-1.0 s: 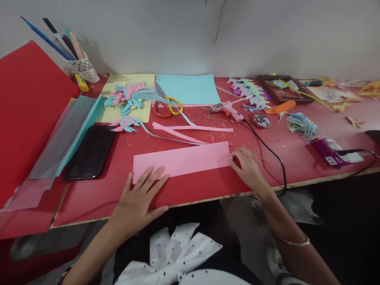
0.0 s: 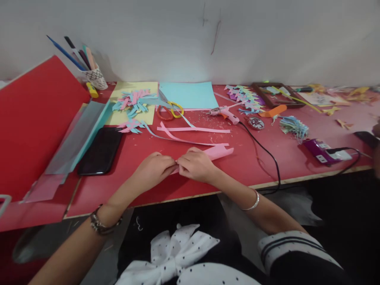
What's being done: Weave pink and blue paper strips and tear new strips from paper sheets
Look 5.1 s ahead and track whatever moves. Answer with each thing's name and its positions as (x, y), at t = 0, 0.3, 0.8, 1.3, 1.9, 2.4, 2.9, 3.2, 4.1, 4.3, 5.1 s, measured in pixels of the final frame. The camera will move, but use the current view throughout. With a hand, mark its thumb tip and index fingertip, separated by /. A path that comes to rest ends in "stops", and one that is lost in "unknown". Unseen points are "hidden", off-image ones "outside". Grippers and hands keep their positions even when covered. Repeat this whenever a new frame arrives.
wide pink paper strip: (209, 154) (178, 176) (153, 175) (160, 174) (170, 171) (187, 169) (176, 153) (177, 156) (190, 157) (192, 158) (188, 155)
left hand: (177, 165)/(170, 171) (171, 166)/(165, 174) (140, 165)/(134, 172) (154, 161)/(150, 160) (163, 157)/(159, 166) (122, 159)/(121, 167) (153, 161)/(154, 153) (169, 170)/(169, 160) (160, 178)/(173, 175) (161, 179)/(166, 177) (157, 175)/(154, 181)
right hand: (180, 164)/(181, 168) (191, 165)/(193, 170) (229, 154)/(230, 160) (190, 160)/(193, 164) (189, 159)/(195, 165) (211, 155)/(217, 161) (207, 159)/(202, 163) (198, 170)/(198, 160) (189, 176)/(184, 175) (189, 177)/(186, 179) (179, 172)/(182, 176)

